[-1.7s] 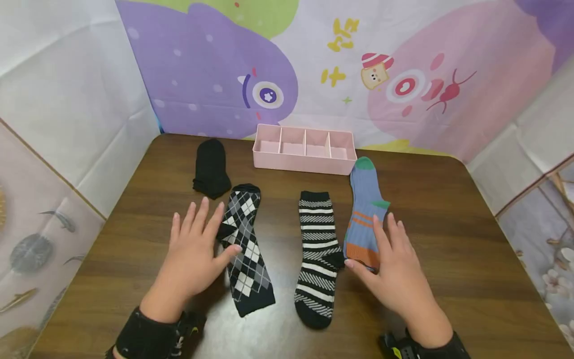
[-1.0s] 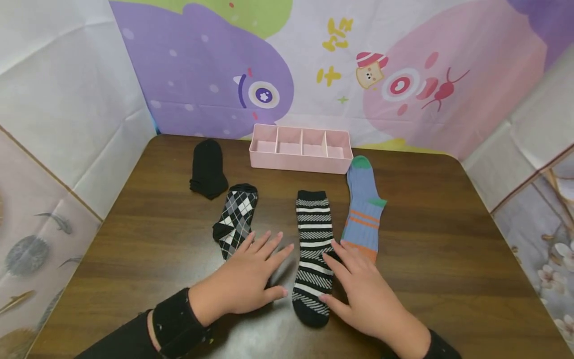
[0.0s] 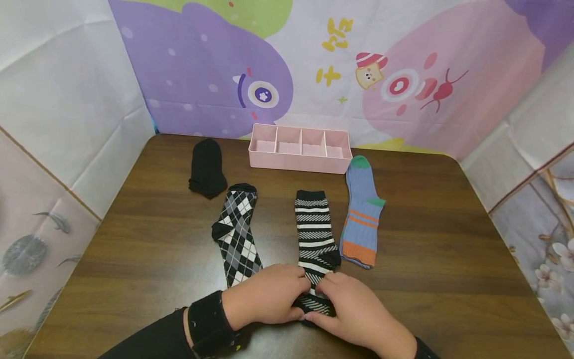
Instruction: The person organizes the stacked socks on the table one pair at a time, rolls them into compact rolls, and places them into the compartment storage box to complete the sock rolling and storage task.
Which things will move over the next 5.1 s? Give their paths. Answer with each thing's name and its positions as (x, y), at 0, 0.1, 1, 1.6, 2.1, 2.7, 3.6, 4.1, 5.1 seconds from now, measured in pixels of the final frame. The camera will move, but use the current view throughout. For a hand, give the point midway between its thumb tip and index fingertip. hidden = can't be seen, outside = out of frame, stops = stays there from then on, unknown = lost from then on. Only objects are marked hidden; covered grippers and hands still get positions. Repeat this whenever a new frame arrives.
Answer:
black-and-white striped pair of socks: (316, 257) (315, 257) (316, 254) (315, 254) (315, 252) (315, 251) (316, 248) stops
left hand: (300, 300) (299, 302) (300, 292) (299, 293) (299, 296) (301, 288) (299, 280) (305, 277) (298, 277)
right hand: (307, 301) (306, 306) (308, 298) (307, 306) (310, 298) (310, 292) (311, 294) (312, 284) (310, 284)

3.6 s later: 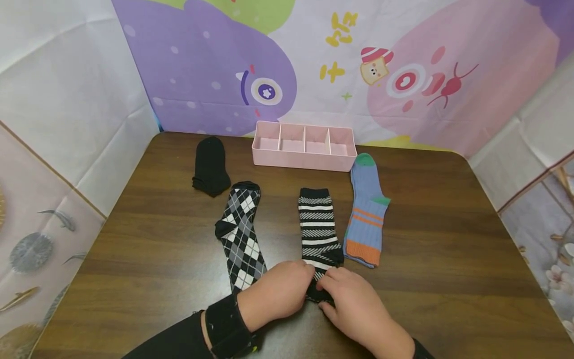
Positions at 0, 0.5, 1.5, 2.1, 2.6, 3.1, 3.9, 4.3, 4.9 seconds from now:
left hand: (302, 279) (308, 276) (302, 276) (308, 273) (304, 273) (306, 265) (306, 267) (307, 266) (301, 265)
right hand: (314, 293) (315, 283) (313, 283) (313, 273) (313, 278) (313, 272) (314, 263) (313, 266) (315, 274)

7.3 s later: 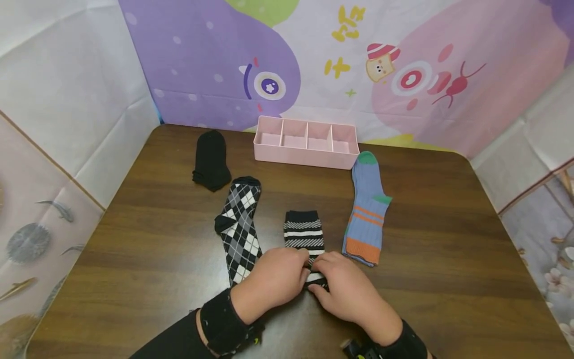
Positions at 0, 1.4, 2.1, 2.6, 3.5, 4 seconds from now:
right hand: (306, 275) (305, 268) (307, 265) (302, 271) (302, 262) (302, 265)

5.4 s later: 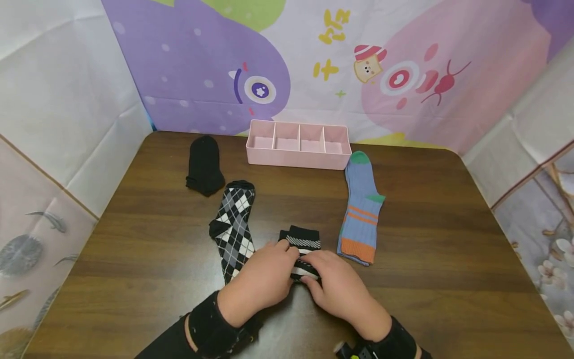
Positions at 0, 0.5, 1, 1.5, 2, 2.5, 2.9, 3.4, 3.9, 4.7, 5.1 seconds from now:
left hand: (290, 261) (287, 262) (285, 259) (290, 261) (293, 255) (295, 259) (297, 260) (299, 251) (303, 256) (300, 257) (299, 252)

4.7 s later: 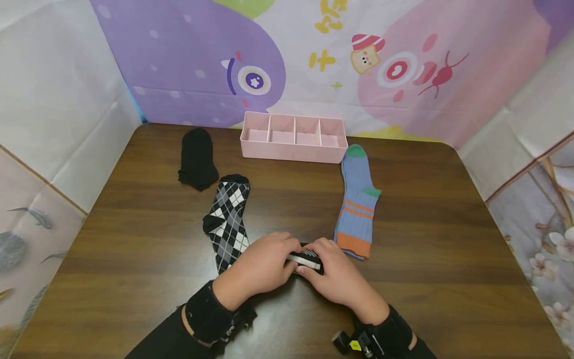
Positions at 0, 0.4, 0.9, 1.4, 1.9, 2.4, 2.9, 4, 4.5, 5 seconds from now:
black-and-white striped pair of socks: (305, 259) (305, 256) (304, 256) (297, 257) (295, 259) (294, 255) (303, 253) (306, 260) stops
left hand: (296, 253) (295, 247) (294, 245) (291, 243) (284, 251) (283, 248) (290, 248) (258, 190) (228, 139) (237, 135)
right hand: (296, 254) (298, 251) (295, 250) (301, 241) (300, 250) (300, 249) (305, 244) (309, 251) stops

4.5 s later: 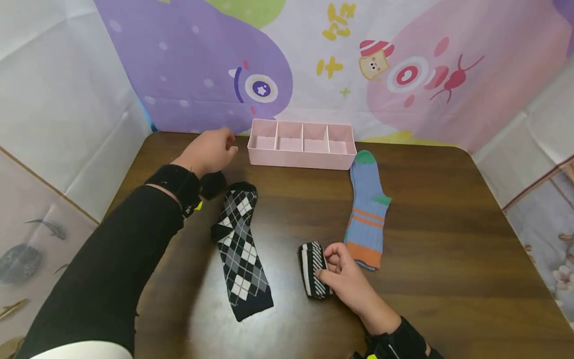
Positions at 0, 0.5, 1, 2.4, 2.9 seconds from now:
black-and-white striped pair of socks: (314, 269) (315, 271) (316, 272) (313, 236) (290, 151)
left hand: (235, 146) (244, 142) (249, 142) stops
right hand: (316, 260) (318, 260) (320, 261) (317, 228) (294, 148)

